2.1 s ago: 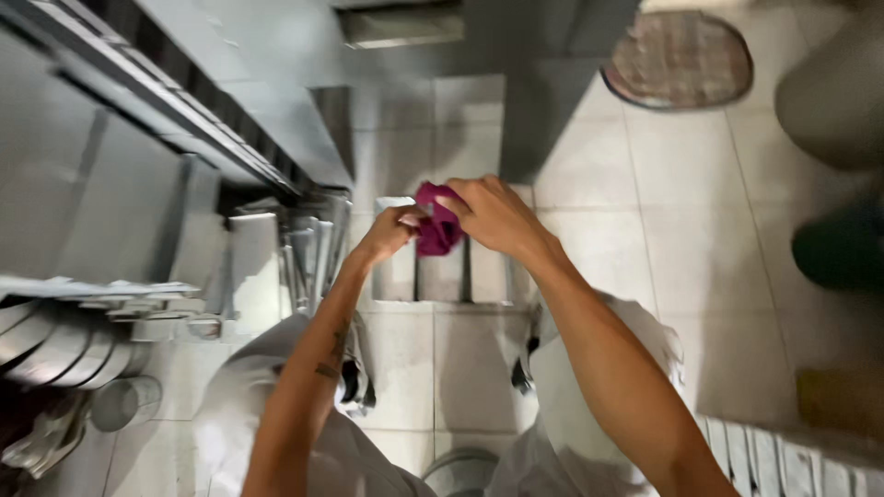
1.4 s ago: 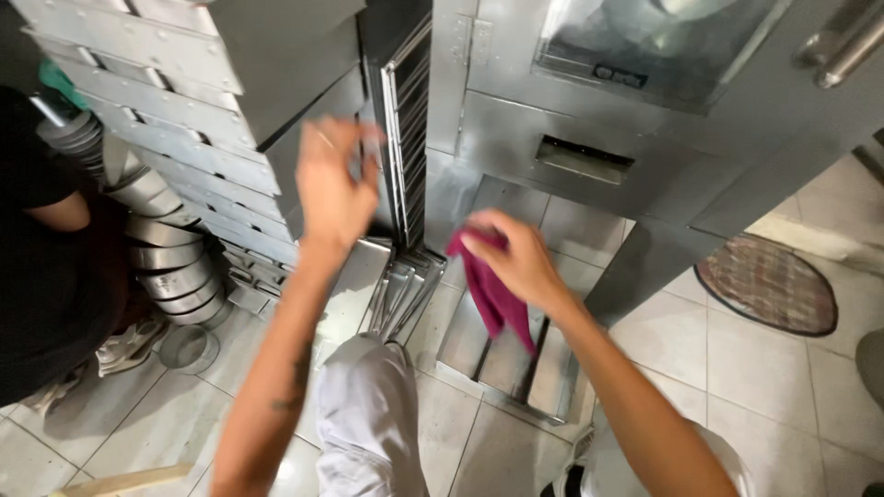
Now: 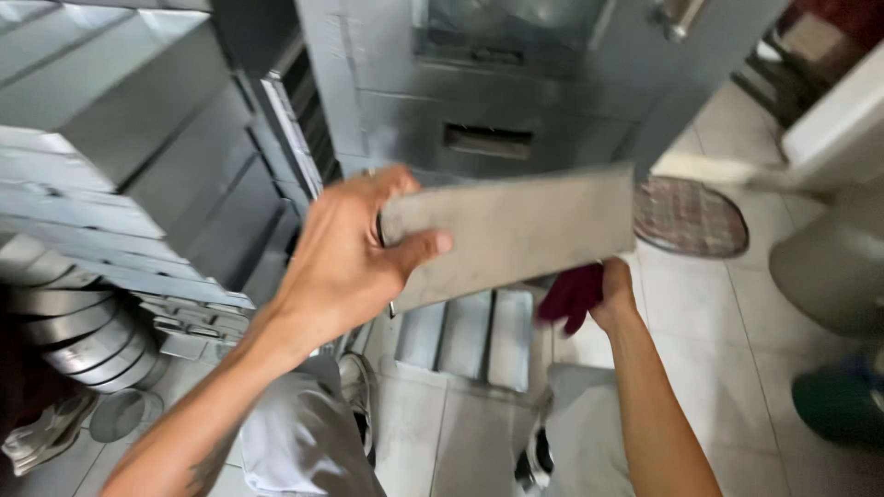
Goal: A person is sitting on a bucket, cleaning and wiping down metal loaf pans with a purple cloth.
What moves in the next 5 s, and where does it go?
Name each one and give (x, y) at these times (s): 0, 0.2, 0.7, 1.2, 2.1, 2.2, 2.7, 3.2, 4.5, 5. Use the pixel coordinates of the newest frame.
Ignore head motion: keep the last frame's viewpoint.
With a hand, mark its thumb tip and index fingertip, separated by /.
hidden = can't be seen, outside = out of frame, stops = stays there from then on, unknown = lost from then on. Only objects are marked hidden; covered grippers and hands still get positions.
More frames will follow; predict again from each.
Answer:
purple cloth: (570, 297) (589, 318) (585, 286) (573, 270) (557, 275) (549, 275) (456, 313) (463, 279) (470, 305) (475, 294)
strapped metal triple loaf pan: (508, 237) (511, 276) (509, 304) (513, 306) (469, 300) (469, 299) (465, 293) (460, 328) (449, 361) (448, 359)
left hand: (451, 245)/(421, 205) (455, 282)/(439, 272) (470, 320)/(455, 320) (483, 309)/(483, 309) (431, 319)/(440, 332) (431, 318)/(441, 332) (440, 312)/(453, 312) (442, 318)/(449, 326) (451, 295)/(473, 296) (451, 293)/(461, 314)
right hand: (594, 273)/(586, 271) (593, 261)/(578, 264) (575, 262)/(580, 249) (575, 246)/(587, 226) (581, 260)/(586, 237) (569, 265)/(574, 241) (455, 329)/(448, 310) (472, 308)/(456, 287) (468, 337)/(460, 310) (475, 328)/(471, 298)

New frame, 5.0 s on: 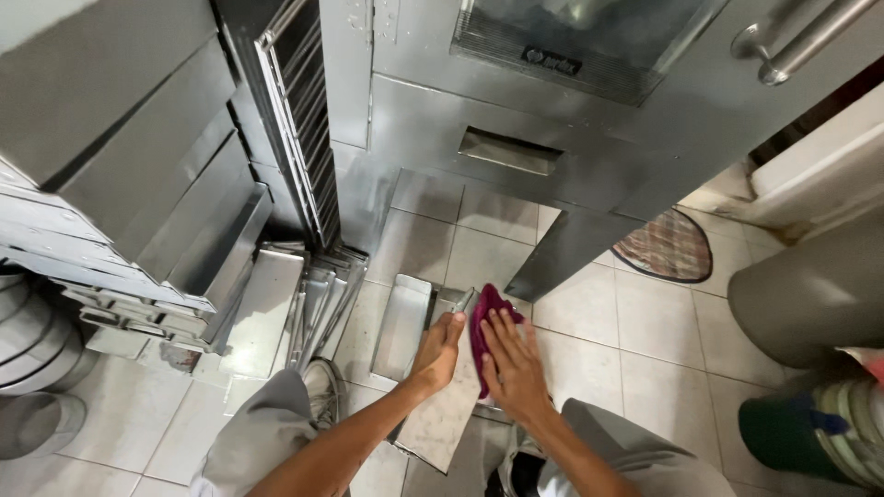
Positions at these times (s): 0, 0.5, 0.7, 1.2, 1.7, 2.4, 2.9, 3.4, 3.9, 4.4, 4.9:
purple cloth: (489, 324) (481, 327) (454, 399) (469, 374) (480, 347) (483, 374) (479, 363) (489, 330) (556, 358) (546, 365) (589, 369)
strapped metal triple loaf pan: (450, 392) (445, 387) (454, 376) (453, 379) (451, 380) (452, 376) (453, 378) (452, 376) stops
left hand: (460, 320)/(465, 340) (454, 318)/(462, 332) (454, 317)/(454, 345) (458, 321)/(460, 323) (454, 321)/(463, 330) (462, 319)/(464, 325) (463, 322)/(465, 324) (469, 319)/(465, 322) (462, 338)/(461, 312) stops
right hand: (486, 362)/(485, 328) (481, 365)/(475, 334) (440, 456)/(430, 427) (461, 402)/(436, 401) (475, 376)/(469, 350) (448, 442)/(437, 412) (461, 406)/(442, 396) (481, 376)/(470, 360) (605, 345)/(593, 340) (600, 396)/(612, 376) (603, 382)/(605, 360)

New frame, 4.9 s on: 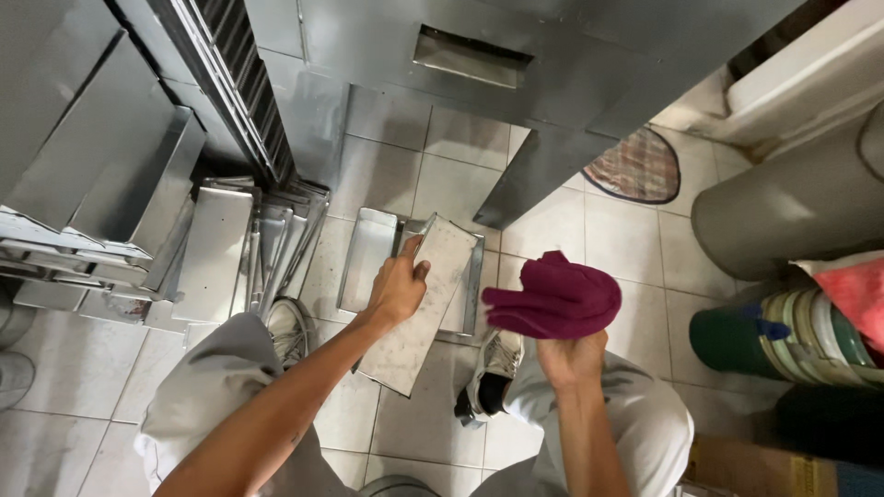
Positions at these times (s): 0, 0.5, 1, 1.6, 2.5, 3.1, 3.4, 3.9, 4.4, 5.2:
purple cloth: (557, 298) (501, 312) (501, 301) (433, 368) (454, 315) (440, 334) (463, 310) (447, 335) (403, 346) (388, 320)
strapped metal triple loaf pan: (417, 306) (422, 304) (421, 306) (421, 309) (420, 318) (430, 314) (439, 315) (437, 315) (426, 295) (393, 273)
left hand: (425, 271)/(424, 247) (428, 272)/(443, 237) (432, 274)/(444, 238) (435, 275)/(438, 239) (439, 289)/(450, 252) (445, 284)/(455, 250) (464, 296)/(465, 256) (469, 324)/(478, 260) (432, 291)/(445, 229) (415, 273)/(429, 224)
right hand: (570, 311)/(573, 289) (539, 314)/(534, 299) (529, 312)/(516, 300) (452, 366)/(434, 355) (466, 296)/(429, 293) (449, 316)/(413, 311) (480, 290)/(451, 287) (500, 296)/(470, 294) (432, 338)/(425, 339) (378, 357)/(390, 361)

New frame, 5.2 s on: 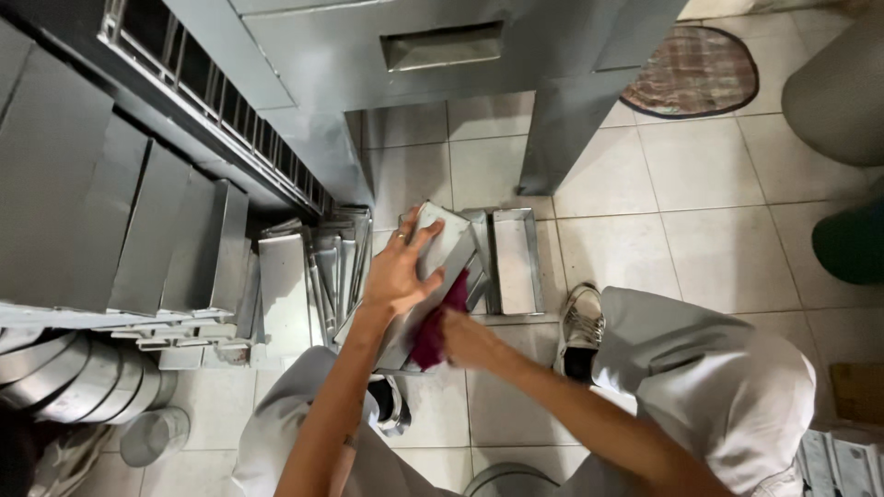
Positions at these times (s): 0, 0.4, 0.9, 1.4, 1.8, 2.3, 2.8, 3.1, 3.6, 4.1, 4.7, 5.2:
purple cloth: (437, 329) (449, 326) (469, 297) (451, 368) (466, 304) (473, 294) (485, 361) (492, 327) (511, 280) (521, 274) (494, 343) (495, 343)
strapped metal triple loaf pan: (423, 287) (429, 286) (435, 291) (444, 294) (449, 298) (448, 306) (453, 308) (450, 306) (466, 312) (471, 323) stops
left hand: (444, 281)/(444, 230) (456, 283)/(454, 232) (460, 285)/(459, 234) (445, 273)/(434, 229) (451, 283)/(444, 233) (463, 285)/(450, 238) (479, 289)/(464, 241) (481, 291)/(466, 244) (502, 306)/(482, 253) (506, 298)/(493, 254) (489, 291)/(488, 256) (489, 289)/(487, 253)
right hand: (434, 366)/(448, 366) (420, 335)/(410, 321) (457, 302)/(452, 275) (446, 392)/(444, 395) (454, 316)/(448, 310) (465, 315)/(457, 307) (485, 367)/(492, 376) (501, 314)/(491, 319) (518, 270)/(490, 267) (516, 268)/(488, 269) (498, 315)/(465, 324) (498, 306)/(466, 311)

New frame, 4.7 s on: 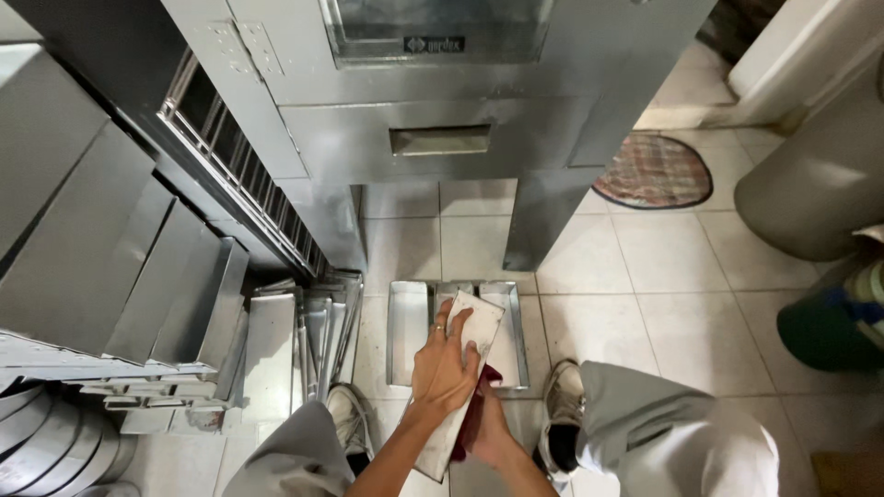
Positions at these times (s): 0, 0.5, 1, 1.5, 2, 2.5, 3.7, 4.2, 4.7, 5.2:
purple cloth: (475, 409) (477, 408) (491, 402) (450, 385) (438, 428) (455, 401) (522, 379) (516, 428) (527, 400) (513, 415)
strapped metal triple loaf pan: (454, 384) (457, 382) (457, 380) (460, 377) (469, 364) (462, 368) (464, 414) (474, 407) (489, 353) (462, 366)
left hand: (471, 351)/(471, 318) (472, 349)/(470, 316) (461, 344)/(468, 311) (461, 324)/(467, 316) (444, 314)/(456, 314) (440, 317)/(450, 311) (451, 357)/(454, 378) (446, 344)/(459, 387) (463, 330)/(456, 368) (450, 324)/(455, 322)
right hand: (480, 380)/(448, 388) (480, 371)/(450, 375) (507, 374)/(480, 373) (469, 415)/(444, 374) (439, 457)/(427, 412) (463, 443)/(459, 440) (546, 347)/(510, 339) (545, 351)/(521, 339) (502, 381)/(489, 361) (498, 432)/(485, 422)

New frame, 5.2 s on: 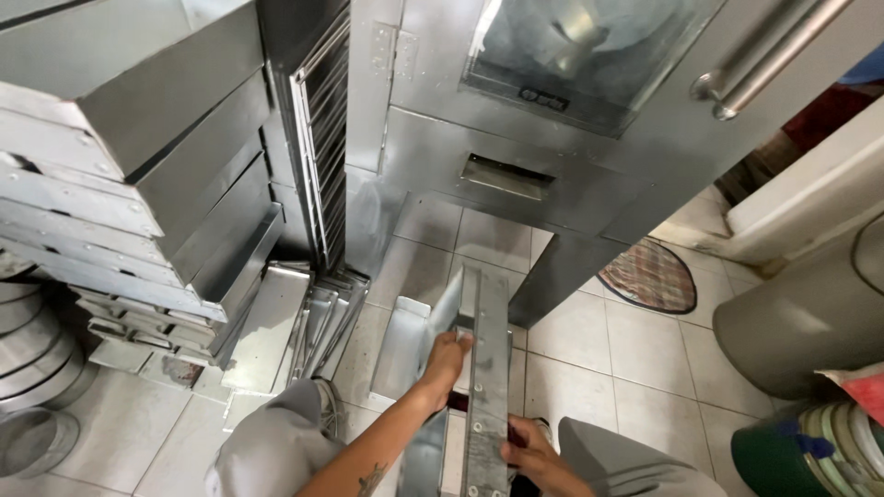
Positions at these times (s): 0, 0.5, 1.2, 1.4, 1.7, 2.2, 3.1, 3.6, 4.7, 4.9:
purple cloth: (514, 439) (557, 352) (473, 323) (475, 307) (488, 290) (483, 334) (498, 309) (494, 307) (441, 391) (504, 324)
strapped metal triple loaf pan: (472, 384) (461, 353) (462, 336) (474, 334) (471, 350) (467, 364) (466, 372) (469, 383) (451, 330) (457, 335)
left hand: (470, 342)/(470, 344) (442, 297)/(445, 299) (456, 267)/(458, 285) (473, 270)/(481, 281) (453, 293)/(468, 292) (445, 315)/(476, 314) (469, 313)/(488, 328) (482, 324)/(490, 345) (448, 295)/(460, 306) (446, 304)/(447, 329)
right hand: (501, 450)/(481, 442) (605, 351)/(600, 353) (477, 333)/(465, 305) (485, 333)/(475, 291) (496, 311)/(489, 272) (495, 339)/(476, 332) (512, 317)/(513, 315) (509, 308)/(507, 307) (443, 394)/(448, 401) (516, 326)/(513, 315)

